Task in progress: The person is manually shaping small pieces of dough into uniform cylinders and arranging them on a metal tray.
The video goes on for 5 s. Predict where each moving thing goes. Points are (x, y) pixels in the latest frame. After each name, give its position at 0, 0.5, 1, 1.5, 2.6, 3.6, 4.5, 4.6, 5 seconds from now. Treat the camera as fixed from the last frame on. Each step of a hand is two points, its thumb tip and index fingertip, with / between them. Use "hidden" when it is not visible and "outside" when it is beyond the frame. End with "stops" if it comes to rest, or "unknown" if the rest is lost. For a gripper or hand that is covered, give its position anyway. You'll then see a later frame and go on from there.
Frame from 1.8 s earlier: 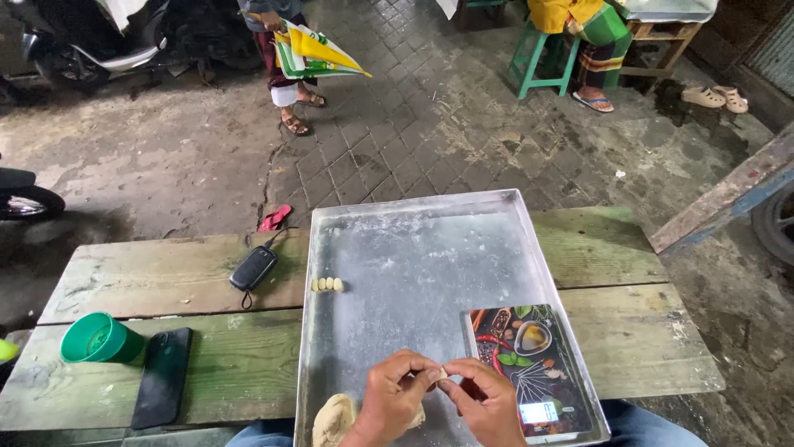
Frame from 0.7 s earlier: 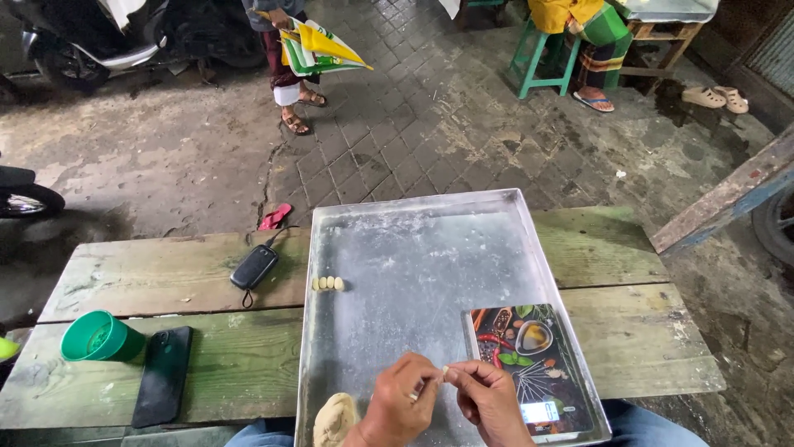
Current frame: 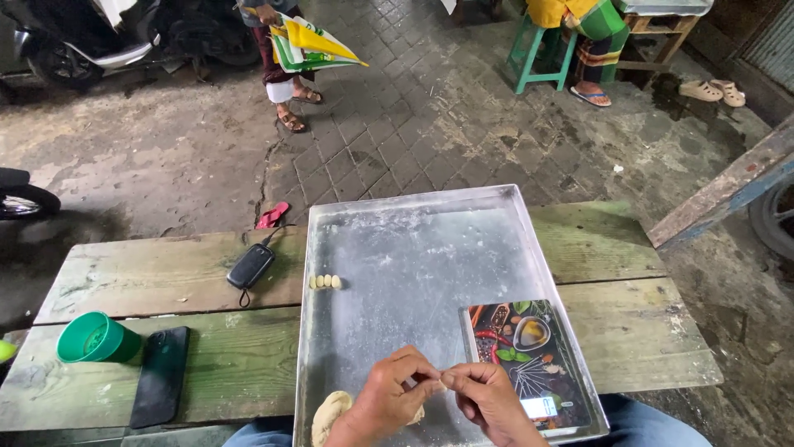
small piece of dough: (442, 375) (440, 365) (444, 363) (443, 363) (428, 364) (429, 365) (429, 359) (429, 367) (430, 366)
left hand: (441, 384)/(439, 380) (423, 374)/(443, 366) (443, 370)/(444, 364) (440, 367)/(442, 355) (427, 363)/(433, 356) (424, 363)/(434, 360) (427, 367)/(434, 344) (425, 362)/(437, 357) (425, 364)/(439, 356)
right hand: (444, 375)/(440, 379) (450, 360)/(441, 369) (449, 364)/(443, 358) (450, 364)/(441, 355) (436, 362)/(429, 363) (439, 365)/(428, 360) (439, 365)/(432, 356) (438, 365)/(429, 362) (436, 367)/(435, 365)

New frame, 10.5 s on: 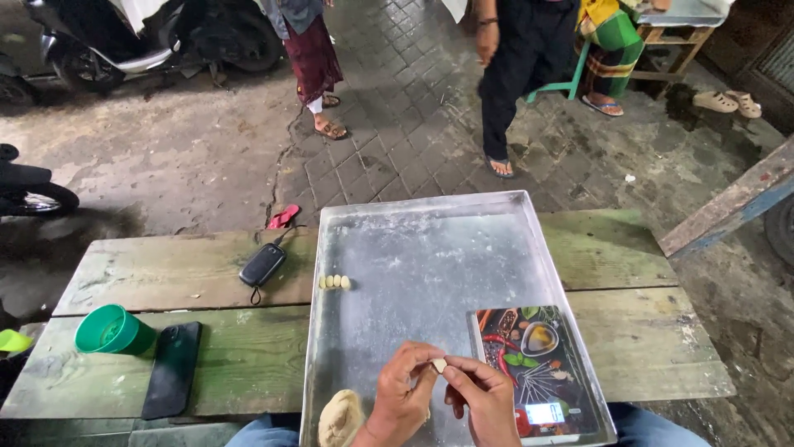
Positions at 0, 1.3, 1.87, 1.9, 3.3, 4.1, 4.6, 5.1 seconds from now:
small piece of dough: (439, 365) (434, 360) (437, 327) (438, 331) (434, 357) stops
left hand: (432, 366)/(441, 356) (427, 359)/(433, 346) (429, 329)/(434, 319) (431, 329)/(434, 319) (427, 351)/(441, 344) stops
right hand: (446, 369)/(442, 359) (440, 367)/(438, 357) (444, 342)/(444, 331) (447, 341)/(447, 330) (443, 361)/(442, 355) stops

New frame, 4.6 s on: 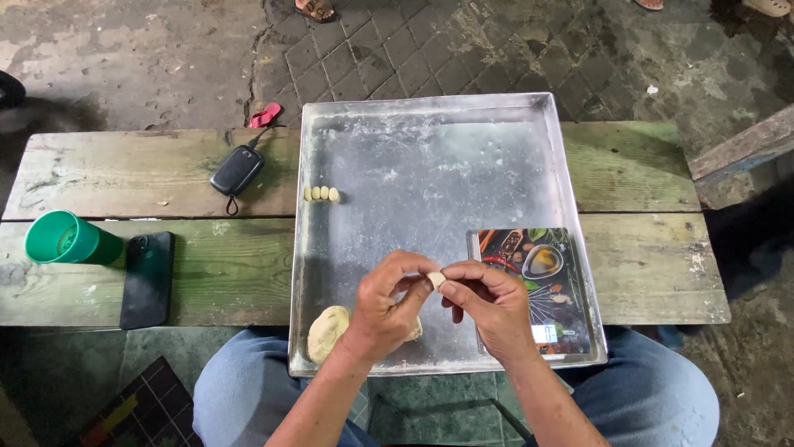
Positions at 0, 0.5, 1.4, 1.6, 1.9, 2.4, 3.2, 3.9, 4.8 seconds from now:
left hand: (427, 278)/(435, 269) (429, 277)/(439, 267) (427, 280)/(439, 276) (429, 280)/(437, 274) (430, 280)/(441, 277) (443, 284)/(442, 271) (436, 278)/(436, 273) (425, 273)/(433, 274) (427, 276)/(433, 282)
right hand: (444, 286)/(445, 276) (440, 289)/(442, 278) (441, 288)/(438, 278) (443, 287)/(442, 275) (443, 286)/(440, 277) (453, 276)/(447, 271) (447, 279)/(444, 272) (456, 271)/(449, 267) (448, 280)/(441, 278)

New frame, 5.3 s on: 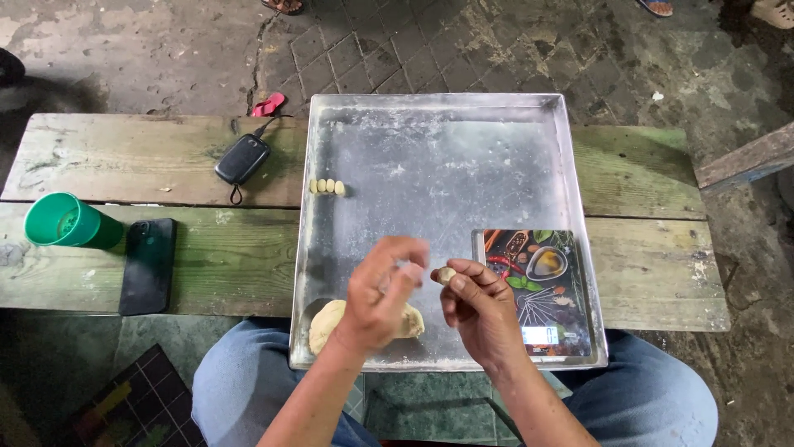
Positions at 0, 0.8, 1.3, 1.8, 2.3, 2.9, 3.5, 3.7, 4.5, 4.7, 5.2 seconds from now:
left hand: (416, 262)/(431, 254) (419, 299)/(465, 265) (380, 334)/(405, 264) (386, 284)/(447, 252) (380, 292)/(457, 247) (372, 272)/(443, 247) (342, 268)/(423, 237) (376, 257)/(440, 233) (394, 280)/(474, 261) (361, 276)/(437, 246) (358, 275)/(432, 248)
right hand: (455, 278)/(450, 266) (418, 393)/(430, 274) (356, 322)/(383, 249) (418, 270)/(462, 252) (418, 332)/(445, 243) (375, 324)/(391, 275) (390, 357)/(418, 256) (354, 431)/(360, 316) (389, 364)/(416, 261) (353, 414)/(379, 282) (362, 394)/(389, 289)

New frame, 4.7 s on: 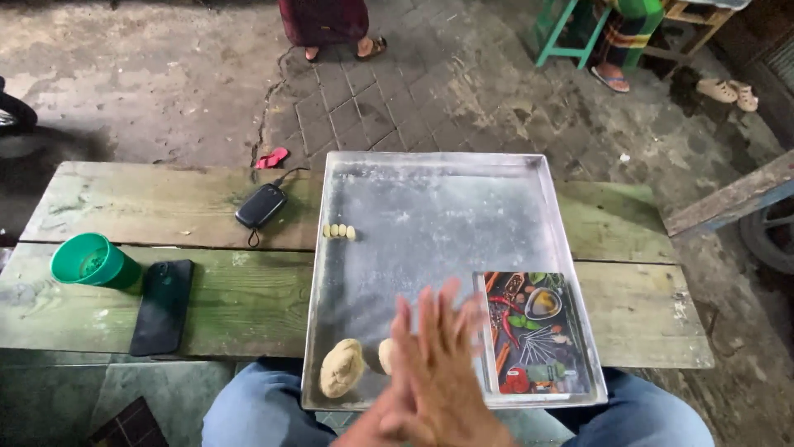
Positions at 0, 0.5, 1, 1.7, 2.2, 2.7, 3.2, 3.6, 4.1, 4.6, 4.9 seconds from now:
left hand: (384, 306)/(448, 282) (382, 305)/(445, 282) (389, 302)/(456, 281) (412, 308)/(470, 286) (405, 425)/(390, 323) (387, 321)/(423, 280) (398, 294)/(460, 280) (419, 327)/(472, 294) (385, 289)/(458, 275) (408, 404)/(407, 305) (419, 329)/(471, 296)
right hand: (384, 430)/(404, 309) (379, 425)/(406, 320) (392, 405)/(432, 306) (418, 384)/(440, 292) (409, 406)/(439, 308) (407, 369)/(426, 285) (389, 389)/(409, 328) (405, 400)/(405, 331) (403, 416)/(404, 326) (415, 415)/(420, 322) (390, 418)/(396, 321)

